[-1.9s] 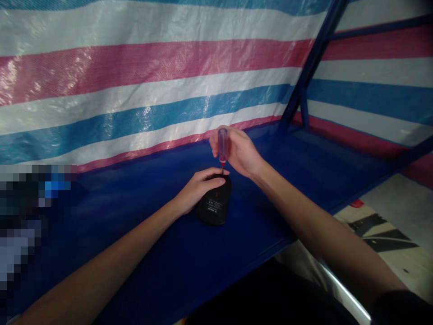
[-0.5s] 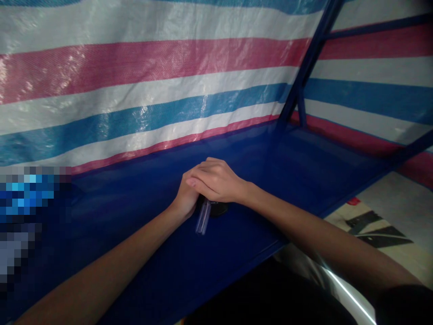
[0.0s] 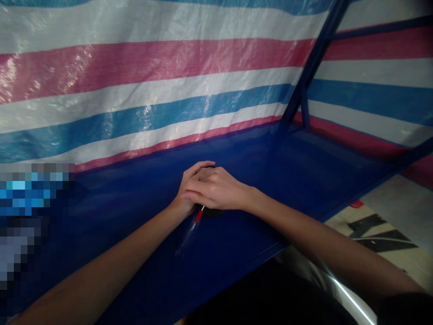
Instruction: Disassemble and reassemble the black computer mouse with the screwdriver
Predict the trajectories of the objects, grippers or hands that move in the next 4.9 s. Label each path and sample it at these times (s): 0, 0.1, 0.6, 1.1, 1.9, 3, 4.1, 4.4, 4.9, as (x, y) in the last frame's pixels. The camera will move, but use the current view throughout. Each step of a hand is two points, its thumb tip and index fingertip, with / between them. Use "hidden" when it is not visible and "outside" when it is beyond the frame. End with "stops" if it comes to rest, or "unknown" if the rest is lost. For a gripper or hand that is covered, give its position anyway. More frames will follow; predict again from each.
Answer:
screwdriver with clear and red handle: (197, 220) (191, 220) (148, 283) (209, 164) (232, 147) (231, 145) (238, 151) (240, 151) (235, 156)
black mouse base: (212, 211) (211, 203) (211, 192) stops
right hand: (182, 196)/(188, 193) (195, 183)/(193, 184) (155, 315)/(153, 282) (210, 182)/(199, 167) (231, 147)/(227, 143) (222, 154)/(218, 126) (237, 148)/(242, 143) (240, 151)/(246, 144) (237, 159)/(233, 153)

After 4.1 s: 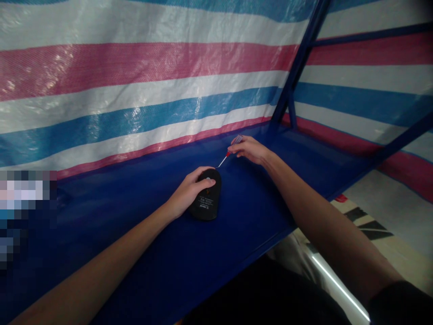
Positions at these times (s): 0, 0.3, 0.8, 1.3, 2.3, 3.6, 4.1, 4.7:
black mouse base: (206, 195) (206, 195) (205, 194) (194, 189) (211, 184) (215, 180) stops
black mouse top shell: hidden hidden hidden (191, 182) (213, 175) (241, 149) (249, 150) (249, 150)
green and orange circuit board: hidden hidden hidden hidden hidden (212, 179) (203, 168) (208, 166)
right hand: (228, 149)/(233, 144) (231, 152)/(236, 144) (229, 160)/(225, 154) (206, 190)/(192, 174) (220, 188)/(206, 171) (238, 146)/(243, 140) (206, 170)/(203, 170) (207, 159)/(207, 162)

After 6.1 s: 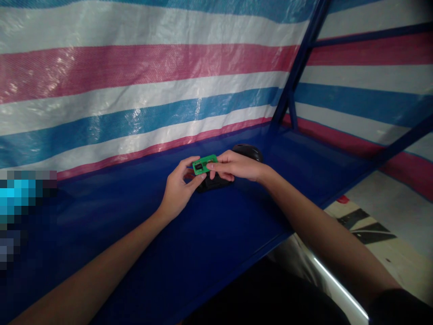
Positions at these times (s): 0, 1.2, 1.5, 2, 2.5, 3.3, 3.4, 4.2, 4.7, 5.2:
left hand: (204, 175)/(197, 156) (195, 165)/(198, 168) (205, 174)/(198, 155) (201, 169)/(199, 160) (202, 170)/(201, 163) (205, 173)/(204, 169) (203, 171)/(203, 170) (201, 170)/(203, 176) (208, 178)/(207, 166) (195, 163)/(197, 183)
right hand: (207, 166)/(211, 178) (211, 156)/(221, 167) (210, 158)/(216, 170) (208, 161)/(215, 169) (209, 165)/(208, 165) (207, 175)/(202, 166) (207, 174)/(205, 172) (207, 169)/(207, 179) (209, 160)/(212, 176) (207, 175)/(198, 161)

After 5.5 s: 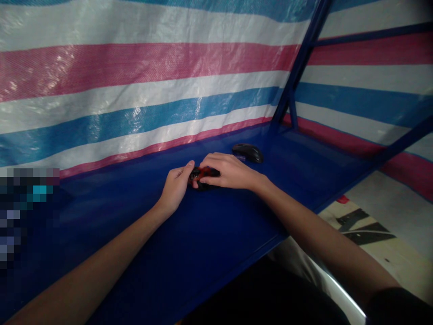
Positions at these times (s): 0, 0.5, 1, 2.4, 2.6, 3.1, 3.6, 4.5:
black mouse base: (206, 186) (206, 186) (206, 186) (217, 182) (217, 181) (208, 187) stops
black mouse top shell: (248, 153) (248, 153) (248, 153) (248, 153) (241, 149) (226, 149) (210, 176) (210, 179)
green and orange circuit board: (205, 172) (206, 172) (207, 178) (212, 180) (212, 180) (212, 180) hidden hidden
left hand: (194, 162)/(197, 181) (196, 162)/(200, 183) (191, 163)/(194, 170) (197, 180)/(201, 172) (197, 182)/(201, 172) (189, 174)/(191, 164) (188, 169)/(188, 163) (193, 172)/(194, 166)
right hand: (202, 179)/(201, 172) (203, 177)/(199, 169) (208, 178)/(209, 175) (232, 149)/(231, 144) (238, 153)/(238, 146) (224, 156)/(222, 145) (211, 187)/(204, 174) (210, 193)/(200, 179)

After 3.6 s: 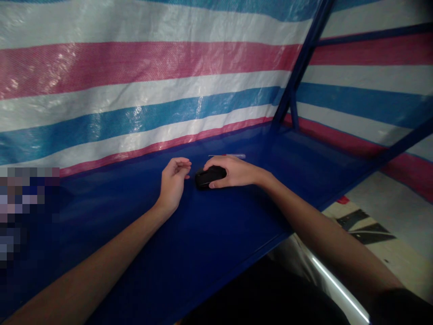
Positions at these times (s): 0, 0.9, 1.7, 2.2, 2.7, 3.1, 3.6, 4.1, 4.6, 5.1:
black mouse base: (208, 185) (208, 185) (208, 185) (206, 189) (206, 181) (206, 181) (202, 177) stops
black mouse top shell: (212, 175) (211, 179) (213, 179) (208, 181) (207, 173) (207, 173) (204, 168) stops
left hand: (189, 169)/(189, 162) (194, 171)/(195, 165) (194, 171)/(196, 165) (195, 172)/(198, 167) (194, 165)/(198, 165) (200, 164)/(205, 168) (192, 162)/(203, 164) (193, 162)/(203, 168) (192, 162)/(203, 168) (192, 161)/(201, 166)
right hand: (211, 186)/(205, 173) (211, 192)/(201, 178) (215, 193)/(202, 179) (206, 197)/(198, 180) (203, 187)/(196, 169) (204, 188)/(196, 168) (203, 180)/(199, 162) (203, 183)/(196, 164) (203, 182)/(196, 167) (203, 187)/(195, 165)

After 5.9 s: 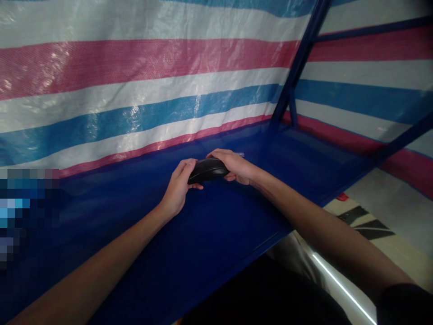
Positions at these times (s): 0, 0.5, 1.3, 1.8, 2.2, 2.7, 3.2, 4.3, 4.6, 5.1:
black mouse base: (207, 178) (218, 190) (197, 187) (197, 186) (200, 188) (202, 189) stops
black mouse top shell: (207, 168) (215, 180) hidden hidden hidden hidden hidden hidden hidden hidden
left hand: (195, 162)/(200, 162) (216, 191)/(214, 170) (204, 167)/(202, 170) (199, 166)/(200, 156) (203, 169)/(202, 156) (203, 169)/(202, 158) (205, 171)/(202, 158) (207, 173)/(205, 162) stops
right hand: (211, 154)/(207, 160) (211, 167)/(205, 172) (208, 157)/(206, 160) (211, 152)/(207, 157) (206, 160)/(206, 164) (207, 165)/(207, 168) (208, 166)/(207, 168) (205, 166)/(206, 169) (207, 168)/(208, 174) (207, 166)/(208, 171)

